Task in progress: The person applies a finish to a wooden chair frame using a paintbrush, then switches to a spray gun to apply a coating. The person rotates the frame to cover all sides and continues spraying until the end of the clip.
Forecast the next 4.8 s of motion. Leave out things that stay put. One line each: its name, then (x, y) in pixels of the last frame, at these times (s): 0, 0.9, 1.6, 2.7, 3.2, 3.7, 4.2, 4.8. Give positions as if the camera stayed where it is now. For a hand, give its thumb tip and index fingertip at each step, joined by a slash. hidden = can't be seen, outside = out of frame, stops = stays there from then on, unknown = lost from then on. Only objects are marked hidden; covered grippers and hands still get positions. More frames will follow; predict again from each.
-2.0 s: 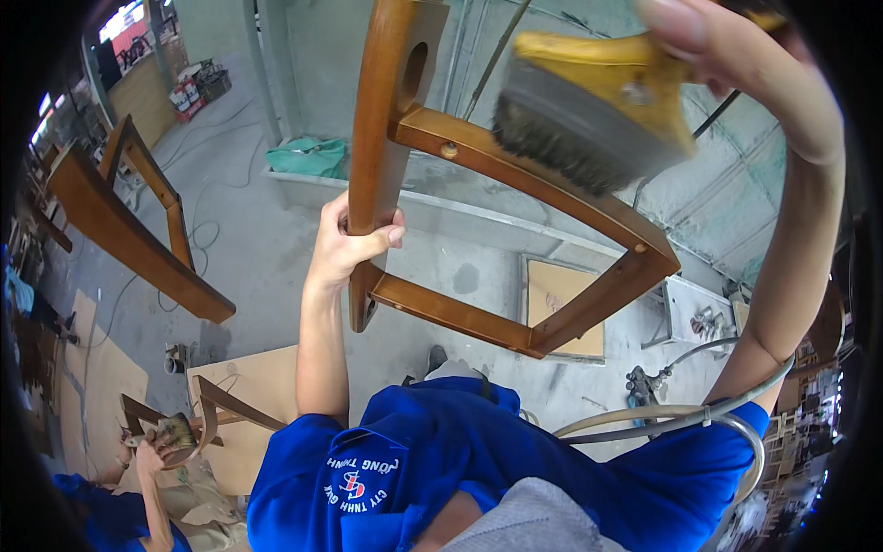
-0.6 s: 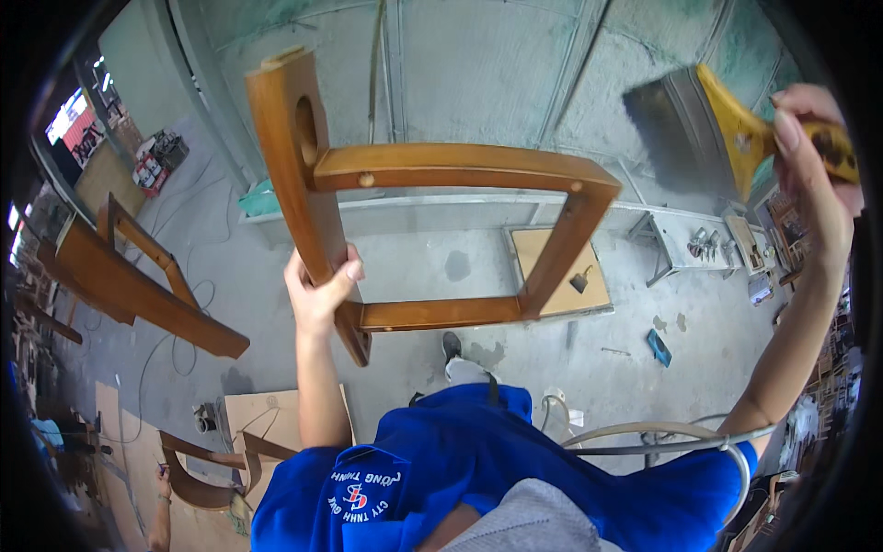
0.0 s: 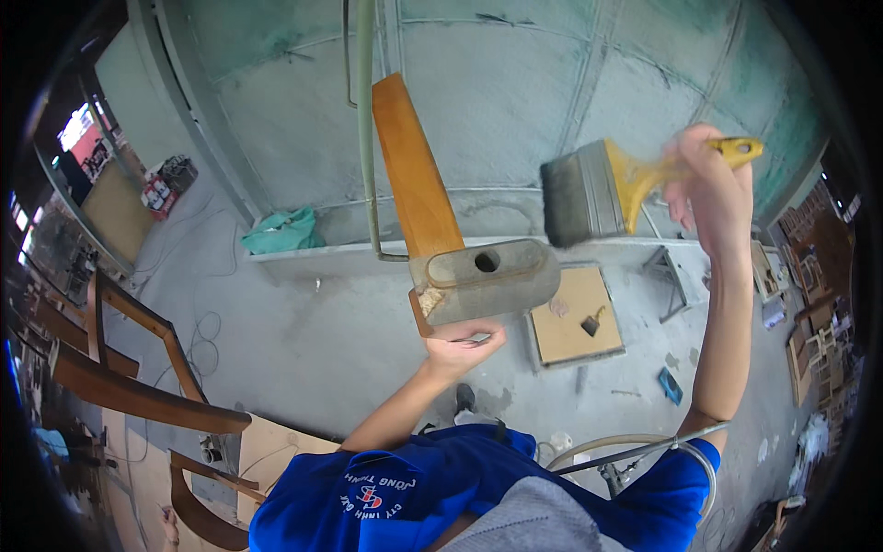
wooden chair frame: (430, 221) (432, 202) (433, 191) (442, 156) (441, 150) (439, 159) (433, 153) (440, 149)
wide yellow-handled paintbrush: (621, 186) (468, 46) (435, 29) (428, 8) (406, 1) outside (459, 30) (452, 15)
left hand: (502, 325)/(491, 333) (474, 275)/(459, 266) (463, 261)/(448, 252) (468, 241)/(443, 235) (467, 240)/(438, 232) (469, 241)/(436, 234) (470, 237)/(433, 230) (478, 238)/(441, 227)
right hand: (684, 137)/(667, 148) outside outside outside outside outside outside outside

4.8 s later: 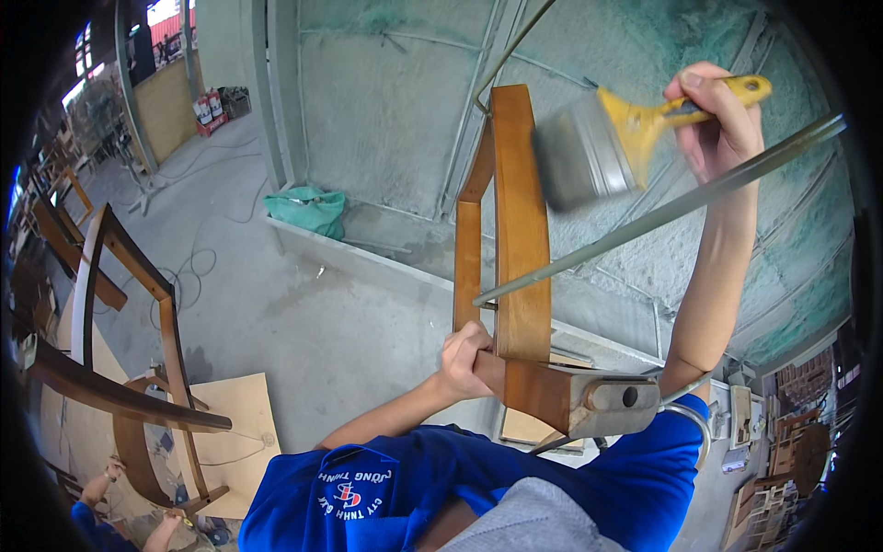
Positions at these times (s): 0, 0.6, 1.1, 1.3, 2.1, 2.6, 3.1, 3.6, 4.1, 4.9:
wooden chair frame: (523, 255) (524, 252) (527, 253) (529, 252) (532, 259) (557, 266) (555, 262) (528, 282) (536, 294) (555, 301)
wide yellow-handled paintbrush: (624, 138) (628, 181) (626, 154) (626, 133) (650, 137) (638, 111) (635, 124) (671, 164) (663, 148) (707, 269)
left hand: (518, 363)/(490, 340) (516, 358)/(488, 338) (509, 352)/(484, 338) (508, 353)/(485, 335) (513, 366)/(490, 342) (522, 369)/(503, 348) (521, 365)/(504, 343) (501, 359)/(482, 341) (506, 378)/(491, 356) (537, 391)/(521, 361)
right hand: (681, 80)/(669, 80) (719, 134)/(696, 147) (694, 73)/(671, 81) (691, 67)/(673, 76) (716, 106)/(697, 115) (698, 73)/(683, 84) (701, 93)/(687, 100) (735, 144)/(714, 146) (731, 132)/(710, 135) (781, 257)/(756, 256)

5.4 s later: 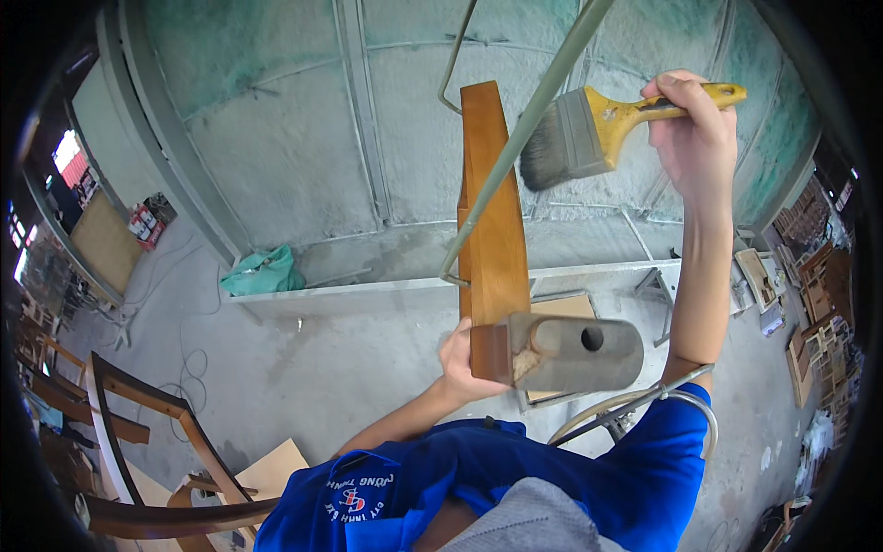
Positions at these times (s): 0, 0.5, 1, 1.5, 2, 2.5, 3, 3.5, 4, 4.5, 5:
wooden chair frame: (497, 255) (513, 249) (521, 253) (531, 275) (531, 297) (538, 296) (537, 289) (567, 318) (549, 299) (529, 291) (534, 309)
wide yellow-handled paintbrush: (603, 127) (597, 90) (597, 82) (614, 142) (636, 154) (601, 106) (634, 148) (665, 195) (681, 100) (662, 94) (766, 240)
left hand: (515, 359)/(489, 331) (538, 354)/(505, 322) (535, 356)/(507, 332) (554, 394)/(524, 360) (547, 421)/(524, 389) (557, 399)/(531, 379) (550, 395)/(524, 372) (593, 425)/(559, 402) (578, 408)/(565, 402) (568, 412)/(557, 413) (516, 505)/(511, 496)
right hand: (668, 74)/(646, 87) (640, 43)/(625, 58) (633, 32)/(623, 48) (661, 37)/(660, 79) (681, 49)/(667, 69) (626, 24)/(631, 58) (693, 66)/(687, 82) (712, 69)/(710, 107) (699, 50)/(689, 66) (670, 67)/(664, 81) (807, 205)/(791, 210)

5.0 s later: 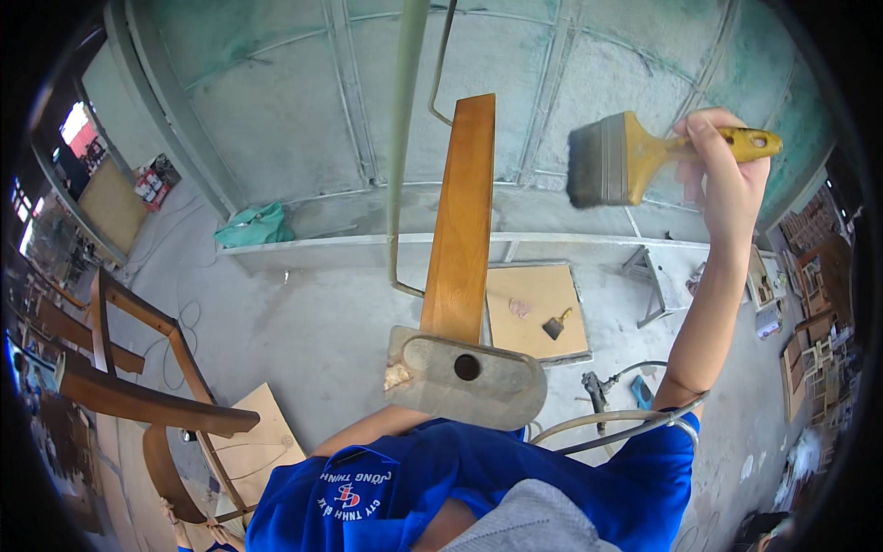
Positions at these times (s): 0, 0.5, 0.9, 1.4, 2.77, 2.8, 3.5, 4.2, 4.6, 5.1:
wooden chair frame: (459, 251) (489, 277) (489, 270) (533, 313) (513, 351) (513, 350) (528, 349) (542, 347) (545, 336) (555, 348)
wide yellow-handled paintbrush: (637, 157) (651, 229) (738, 260) (797, 280) (642, 387) (638, 390) (629, 387) (672, 395) (665, 414) (697, 372)
left hand: (429, 440)/(424, 429) (482, 417)/(472, 408) (451, 401)/(450, 340) (449, 325)/(437, 296) (528, 296)/(540, 249) (528, 297)/(540, 249) (527, 296)/(539, 249) (531, 294)/(543, 247) (526, 291)/(535, 244) (533, 293)/(540, 247)
right hand: (695, 113)/(678, 124) (714, 182)/(699, 195) (805, 247)/(790, 240) (835, 312)/(835, 301) (634, 377)/(605, 348) (632, 377)/(601, 350) (627, 371)/(584, 349) (653, 403)/(629, 350) (668, 398)/(646, 334) (750, 341)/(713, 354)

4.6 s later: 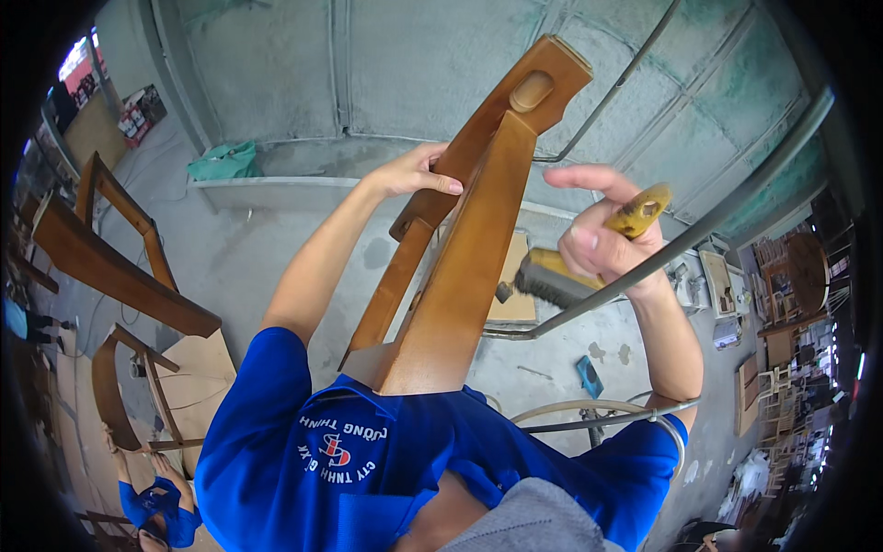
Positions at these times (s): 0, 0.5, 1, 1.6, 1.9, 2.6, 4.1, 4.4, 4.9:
wooden chair frame: (476, 241) (485, 251) (520, 183) (563, 208) (616, 205) (620, 143) (618, 127) (620, 130) (620, 121)
wide yellow-handled paintbrush: (579, 262) (612, 225) (713, 271) (731, 258) (772, 211) (684, 87) (638, 34) (638, 47) (652, 84)
left hand: (460, 190)/(475, 158) (465, 189)/(479, 158) (429, 159)/(420, 127) (516, 343)/(519, 314) (606, 303)/(599, 271) (618, 209)/(605, 189) (597, 190)/(590, 166) (597, 194)/(591, 169) (601, 188)/(591, 165)
right hand: (578, 236)/(550, 175) (659, 179)/(631, 218) (762, 251)/(744, 249) (782, 301)/(772, 284) (823, 252)/(812, 237) (719, 52)/(713, 60) outside (656, 0)/(656, 10) (663, 21)/(664, 30)

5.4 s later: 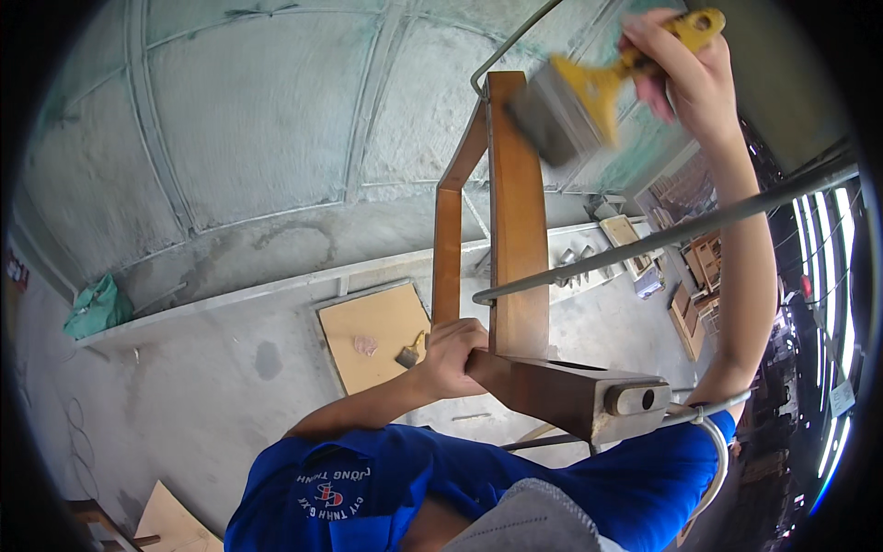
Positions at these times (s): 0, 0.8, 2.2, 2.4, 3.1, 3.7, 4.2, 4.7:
wooden chair frame: (519, 248) (487, 258) (491, 277) (480, 288) (431, 320) (439, 324) (451, 327) (461, 297)
wide yellow-handled paintbrush: (586, 99) (633, 111) (621, 170) (611, 161) (655, 285) (623, 188) (602, 140) (662, 390)
left hand: (508, 365)/(489, 346) (488, 357)/(480, 342) (507, 394)/(484, 339) (490, 390)/(475, 359) (475, 416)/(468, 408) (496, 425)/(481, 425) (492, 429)/(492, 416) (495, 429)/(502, 421)
right hand: (637, 27)/(626, 36) (700, 73)/(679, 81) (695, 134)/(677, 138) (685, 117)/(664, 130) (711, 241)/(690, 244) (655, 168)/(641, 157) (636, 113)/(623, 127) (735, 314)/(724, 308)

